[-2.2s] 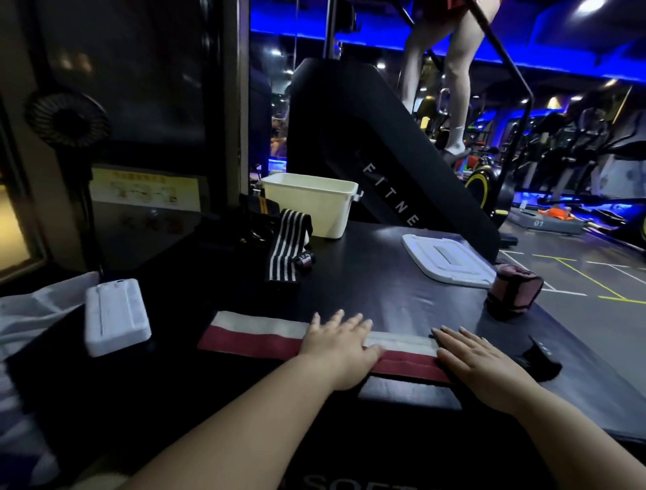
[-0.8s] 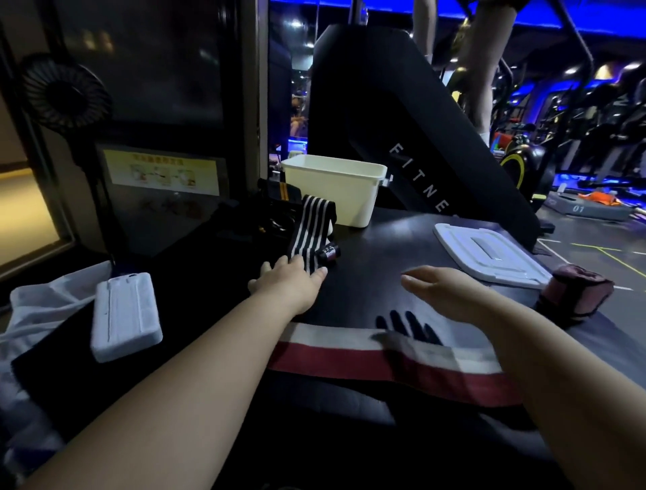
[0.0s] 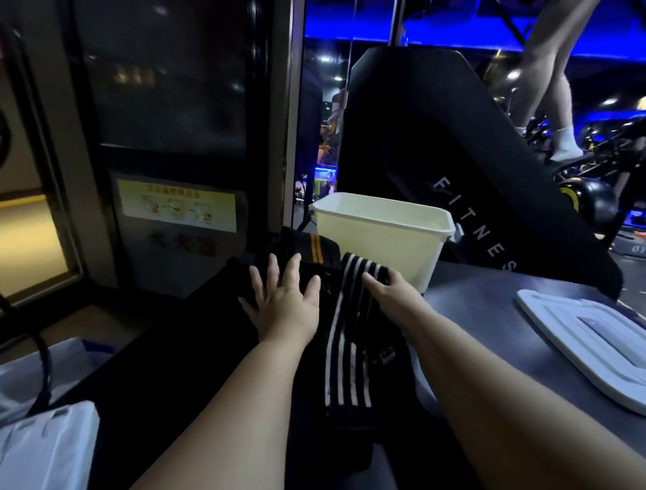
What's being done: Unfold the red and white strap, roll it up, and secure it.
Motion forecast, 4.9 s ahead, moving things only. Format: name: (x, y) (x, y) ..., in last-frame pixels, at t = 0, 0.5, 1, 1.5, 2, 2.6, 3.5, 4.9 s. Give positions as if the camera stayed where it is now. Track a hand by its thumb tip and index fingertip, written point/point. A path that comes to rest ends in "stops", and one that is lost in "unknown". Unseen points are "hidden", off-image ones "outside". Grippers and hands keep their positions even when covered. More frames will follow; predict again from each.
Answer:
red and white wrist strap: hidden hidden hidden (333, 281) (343, 275) (369, 280) (377, 314) (490, 363)
black strap with white stripes: (351, 328) (334, 312) (324, 304) (323, 317) (323, 312) (327, 317) (325, 310) (369, 326)
left hand: (315, 274)/(297, 251) (328, 268)/(308, 254) (313, 266)/(296, 275) (311, 274)/(317, 242) (311, 277)/(317, 270) (342, 296)/(322, 274) (345, 312)/(321, 278) (401, 335)/(399, 298)
right hand: (361, 271)/(374, 265) (348, 288)/(334, 265) (339, 292)/(340, 254) (328, 291)/(345, 280) (363, 277)/(357, 273) (363, 295)/(366, 269) (356, 312)/(381, 298) (506, 377)/(528, 354)

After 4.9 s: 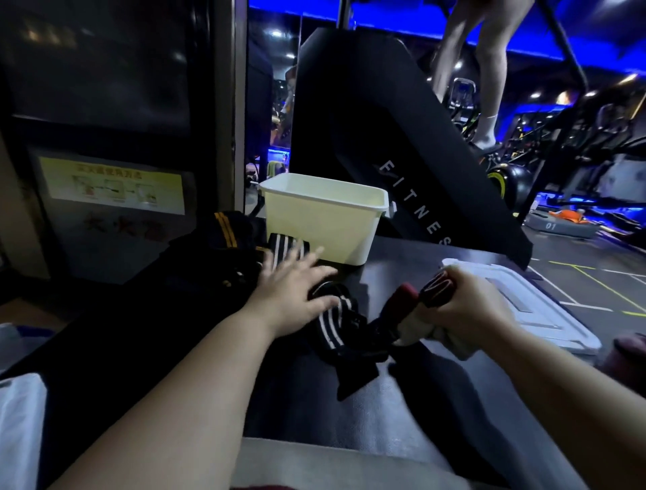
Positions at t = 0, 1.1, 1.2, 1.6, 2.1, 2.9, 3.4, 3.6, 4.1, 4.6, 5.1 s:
red and white wrist strap: (409, 313) (419, 327) (410, 330) (406, 336) (409, 312) (364, 301) (362, 343) (398, 392) (462, 428) (496, 439) (489, 439)
black strap with white stripes: (308, 288) (280, 256) (285, 266) (286, 274) stops
left hand: (339, 296)/(338, 266) (309, 296)/(320, 294) (331, 279)/(345, 280) (402, 317)/(407, 308) (431, 315)/(407, 262) (328, 240)/(324, 254) (302, 299)/(280, 277) (344, 376)/(328, 319) (358, 396)/(353, 338) (511, 482)/(513, 423) (504, 487)/(478, 416)
right hand: (420, 322)/(437, 303) (431, 335)/(445, 307) (426, 341)/(436, 304) (396, 354)/(422, 289) (395, 340)/(423, 294) (396, 366)/(390, 321) (476, 368)/(459, 342) (527, 407)/(504, 383) (600, 456)/(617, 451) (617, 464)/(633, 431) outside

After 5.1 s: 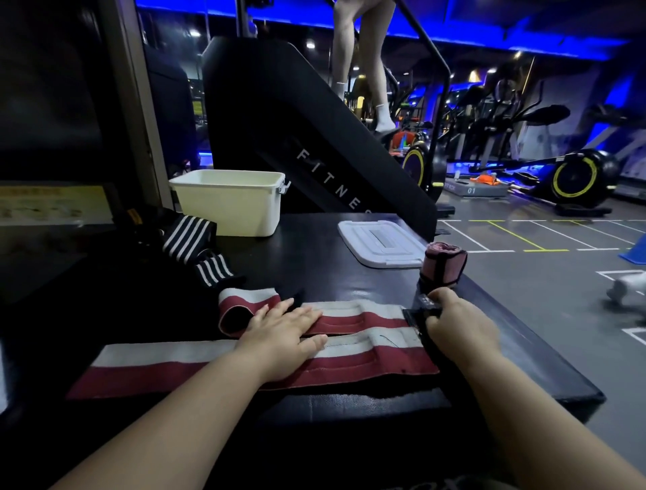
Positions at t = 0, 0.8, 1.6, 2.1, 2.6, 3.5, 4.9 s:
red and white wrist strap: (328, 316) (310, 317) (279, 319) (255, 321) (243, 323) (256, 319) (301, 308)
left hand: (326, 334)/(322, 305) (314, 334)/(294, 305) (250, 340)/(228, 309) (231, 341)/(211, 309) (187, 340)/(154, 315) (179, 336)/(140, 318) (295, 283)/(281, 293)
right hand: (435, 313)/(429, 292) (357, 300)/(358, 273) (291, 330)/(308, 301) (252, 336)/(259, 310) (246, 340)/(254, 306) (239, 340)/(252, 307) (401, 296)/(415, 301)

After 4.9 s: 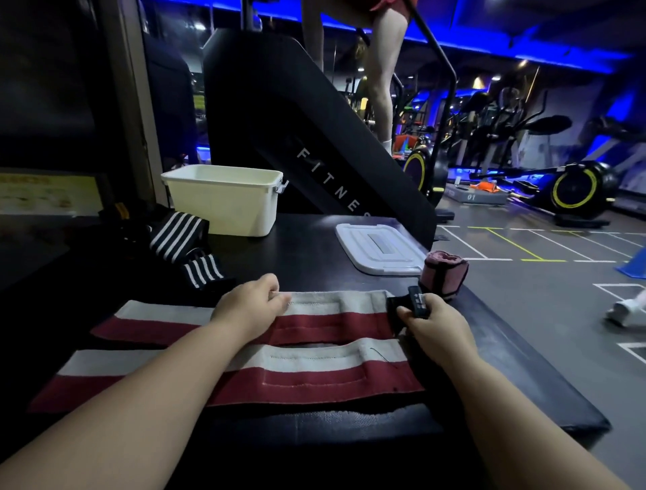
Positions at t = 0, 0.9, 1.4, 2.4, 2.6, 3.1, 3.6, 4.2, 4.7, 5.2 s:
red and white wrist strap: (293, 316) (299, 356) (302, 367) (274, 359) (273, 359) (276, 360) (276, 360) (274, 354) (275, 353) (265, 355)
left hand: (287, 289)/(272, 299) (301, 334)/(275, 338) (303, 344)/(273, 349) (417, 397)/(409, 349) (416, 397)/(411, 346) (418, 396)/(399, 335) (414, 392)/(380, 317) (410, 384)/(380, 316) (406, 389)/(383, 323) (378, 391)/(350, 328)
right hand: (398, 308)/(413, 313) (429, 338)/(429, 331) (436, 356)/(435, 346) (446, 343)/(436, 341) (456, 355)/(440, 329) (419, 340)/(427, 340) (400, 355)/(430, 331) (402, 348)/(413, 319) (402, 356)/(411, 318) (409, 353)/(413, 318)

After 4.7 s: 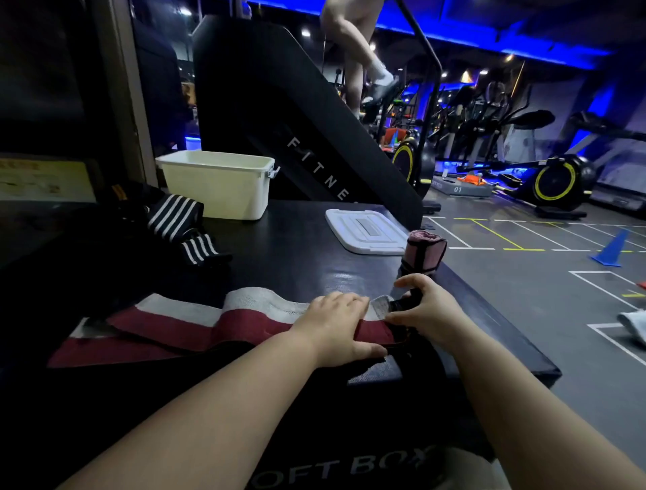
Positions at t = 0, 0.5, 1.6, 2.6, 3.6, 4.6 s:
red and white wrist strap: (271, 318) (261, 320) (308, 328) (290, 325) (257, 335) (240, 340)
left hand: (387, 344)/(368, 291) (362, 347)/(338, 296) (327, 351)/(297, 308) (312, 342)/(278, 299) (251, 326)/(229, 310) (192, 335)/(173, 306)
right hand: (384, 320)/(393, 286) (391, 317)/(394, 286) (396, 300)/(391, 289) (311, 317)/(300, 281) (252, 335)/(263, 312) (260, 332)/(258, 304)

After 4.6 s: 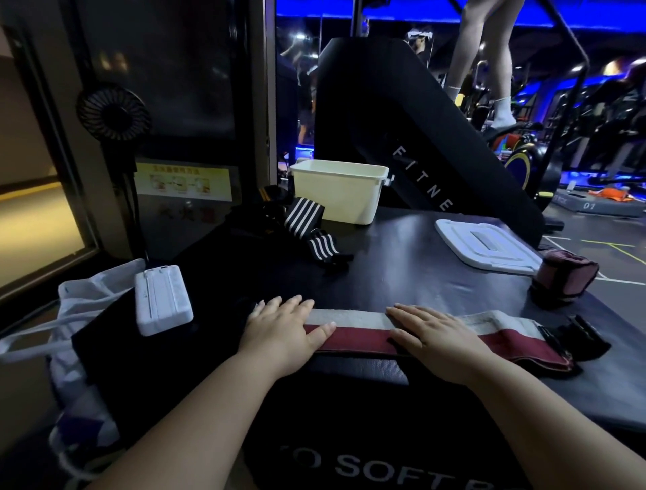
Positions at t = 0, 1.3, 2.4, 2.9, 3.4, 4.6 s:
red and white wrist strap: (363, 353) (441, 319) (418, 302) (416, 300) (415, 298) (423, 284)
red and white wrist strap: (368, 332) (439, 303) (422, 293) (418, 292) (418, 291) (430, 280)
left hand: (332, 320)/(312, 292) (410, 300)/(416, 298) (409, 259)/(407, 256) (408, 266)/(405, 255) (407, 266)/(399, 250) (425, 325)/(435, 328)
right hand: (388, 329)/(383, 303) (453, 294)/(476, 305) (434, 266)/(432, 269) (424, 257)/(431, 265) (423, 258)/(431, 270) (473, 333)/(452, 335)

